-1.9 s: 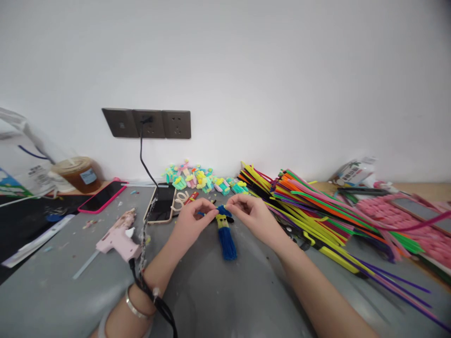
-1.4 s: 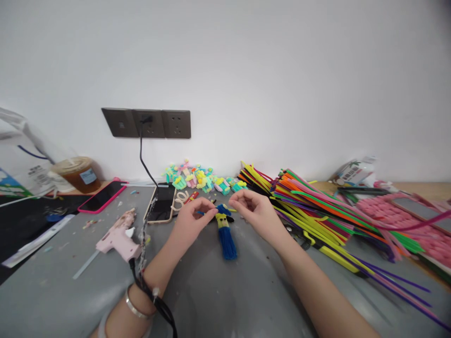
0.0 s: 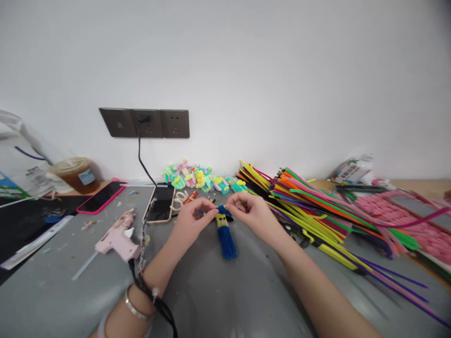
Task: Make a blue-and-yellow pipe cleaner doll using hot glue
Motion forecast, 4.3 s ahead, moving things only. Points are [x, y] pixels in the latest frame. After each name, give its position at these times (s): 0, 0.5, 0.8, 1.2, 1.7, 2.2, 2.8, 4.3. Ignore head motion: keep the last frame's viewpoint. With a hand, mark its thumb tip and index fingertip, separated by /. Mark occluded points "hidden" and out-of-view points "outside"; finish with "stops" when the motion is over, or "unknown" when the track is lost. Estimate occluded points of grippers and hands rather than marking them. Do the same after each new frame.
small blue pipe cleaner arm piece: [226, 211] [226, 211] [226, 211] [226, 211] [224, 208] [221, 205] [228, 201] [224, 201]
left hand: [218, 210]/[216, 212] [219, 210]/[216, 211] [218, 210]/[216, 212] [218, 210]/[216, 212] [217, 206]/[212, 209] [213, 203]/[210, 206] [217, 206]/[213, 207] [224, 215]/[222, 224]
right hand: [226, 205]/[227, 210] [225, 205]/[227, 210] [226, 205]/[227, 210] [225, 205]/[228, 210] [231, 195]/[232, 197] [223, 206]/[224, 208] [228, 205]/[232, 207] [226, 206]/[230, 208]

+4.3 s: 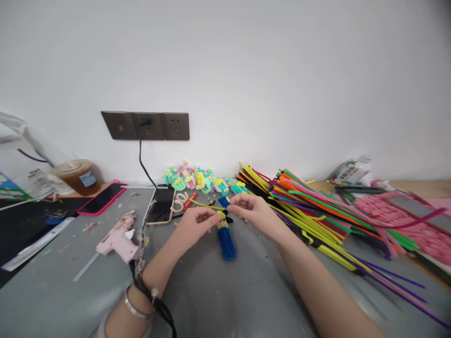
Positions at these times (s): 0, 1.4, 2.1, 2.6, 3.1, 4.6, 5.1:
blue-and-yellow pipe cleaner doll: [224, 234] [208, 194] [210, 194] [210, 194] [212, 195] [211, 195] [206, 194]
left hand: [224, 216]/[222, 225] [214, 205]/[201, 202] [215, 208]/[202, 208] [214, 208]/[202, 209] [216, 209]/[199, 213] [216, 207]/[198, 216] [211, 204]/[195, 213]
right hand: [225, 208]/[229, 209] [224, 203]/[229, 204] [220, 207]/[229, 209] [216, 211]/[223, 205] [216, 211]/[224, 207] [216, 210]/[221, 208] [218, 213]/[220, 208]

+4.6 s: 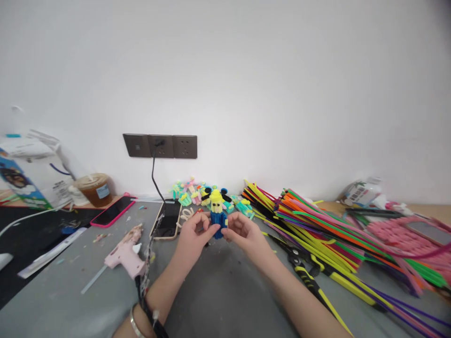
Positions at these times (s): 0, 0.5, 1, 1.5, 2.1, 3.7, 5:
blue-and-yellow pipe cleaner doll: [217, 212] [212, 211] [192, 203] [200, 204] [201, 204] [203, 187] [211, 198]
small blue pipe cleaner arm piece: [225, 220] [224, 221] [228, 244] stops
pink hot glue gun: [125, 253] [125, 253] [125, 253] [125, 253] [125, 253] [210, 215] [248, 224]
left hand: [222, 225]/[203, 232] [217, 221]/[201, 229] [199, 211]/[187, 222] [205, 215]/[193, 220] [208, 216]/[194, 218] [208, 214]/[206, 211] [209, 213]/[208, 206]
right hand: [221, 228]/[227, 226] [224, 231]/[225, 226] [233, 248]/[237, 241] [234, 222]/[255, 233] [232, 226]/[236, 232] [201, 234]/[205, 254] [243, 231]/[231, 239]

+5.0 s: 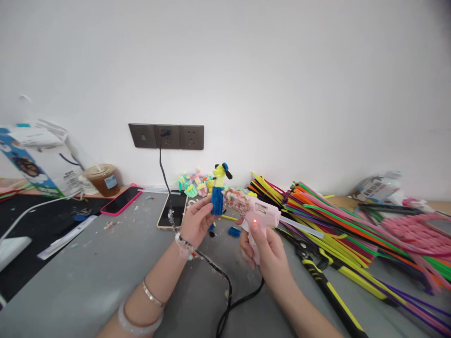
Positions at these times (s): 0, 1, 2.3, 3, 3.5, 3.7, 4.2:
blue-and-yellow pipe cleaner doll: [218, 189] [219, 189] [208, 185] [215, 189] [218, 194] stops
pink hot glue gun: [257, 215] [259, 216] [254, 216] [250, 217] [244, 220] [246, 218] [249, 217]
left hand: [216, 203]/[215, 197] [215, 204]/[213, 195] [213, 202]/[207, 191] [213, 208]/[207, 198] [214, 209]/[212, 199] stops
right hand: [252, 222]/[239, 230] [255, 223]/[242, 234] [247, 223]/[238, 232] [242, 224]/[238, 233] [237, 226]/[235, 237] [239, 225]/[239, 235] [242, 223]/[240, 234]

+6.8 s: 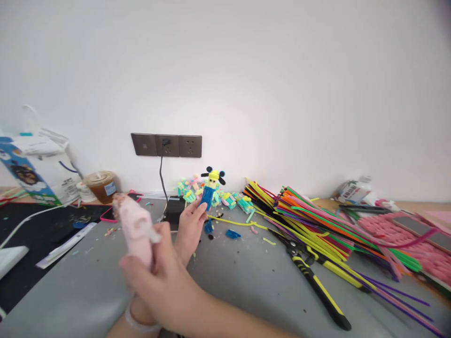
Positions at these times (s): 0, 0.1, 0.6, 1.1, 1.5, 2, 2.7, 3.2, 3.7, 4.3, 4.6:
blue-and-yellow pipe cleaner doll: [209, 190] [209, 189] [211, 192] [208, 192] [213, 193] [220, 200] [228, 204] [226, 204] [226, 203] [229, 204] [230, 204]
small blue pipe cleaner arm piece: [233, 235] [233, 235] [233, 235] [232, 233] [231, 233] [241, 207] [239, 209] [238, 208] [238, 211] stops
pink hot glue gun: [135, 228] [104, 230] [119, 245] [124, 251] stops
left hand: [207, 203]/[210, 201] [207, 203]/[210, 202] [214, 208]/[209, 202] [212, 206]/[207, 201] [216, 208]/[212, 202] [228, 216]/[224, 209] [234, 221]/[232, 214] [233, 220]/[231, 215] [233, 220]/[230, 214] [233, 221]/[230, 216] [234, 222]/[229, 218]
right hand: [126, 262]/[137, 244] [108, 264]/[123, 241] [125, 265]/[132, 240] [211, 238]/[212, 249] [231, 238]/[233, 233] [240, 209]/[243, 213] [238, 212]/[243, 212] [236, 216]/[239, 210] [242, 209]/[238, 212] [243, 207]/[241, 212] [243, 209]/[243, 212]

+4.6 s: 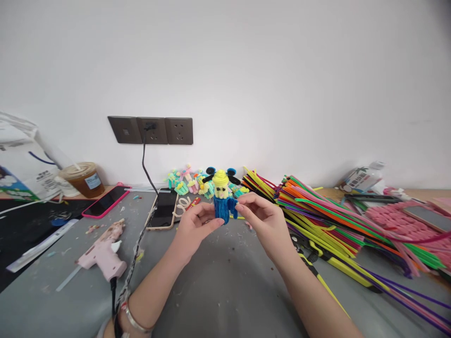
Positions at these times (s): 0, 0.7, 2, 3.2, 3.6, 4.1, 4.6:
blue-and-yellow pipe cleaner doll: [221, 198] [224, 199] [224, 200] [221, 199] [220, 197] [212, 192] [202, 187]
small blue pipe cleaner arm piece: [233, 207] [235, 207] [236, 205] [230, 209] [229, 208] [221, 202] [213, 196]
left hand: [226, 219]/[221, 214] [227, 221]/[215, 218] [227, 222]/[221, 215] [226, 220]/[219, 213] [224, 218]/[219, 212] [218, 212]/[213, 207] [211, 205]/[206, 201]
right hand: [236, 203]/[236, 207] [235, 204]/[237, 204] [234, 205]/[239, 208] [235, 203]/[233, 209] [241, 198]/[237, 207] [248, 194]/[250, 203] [282, 185]/[275, 203]

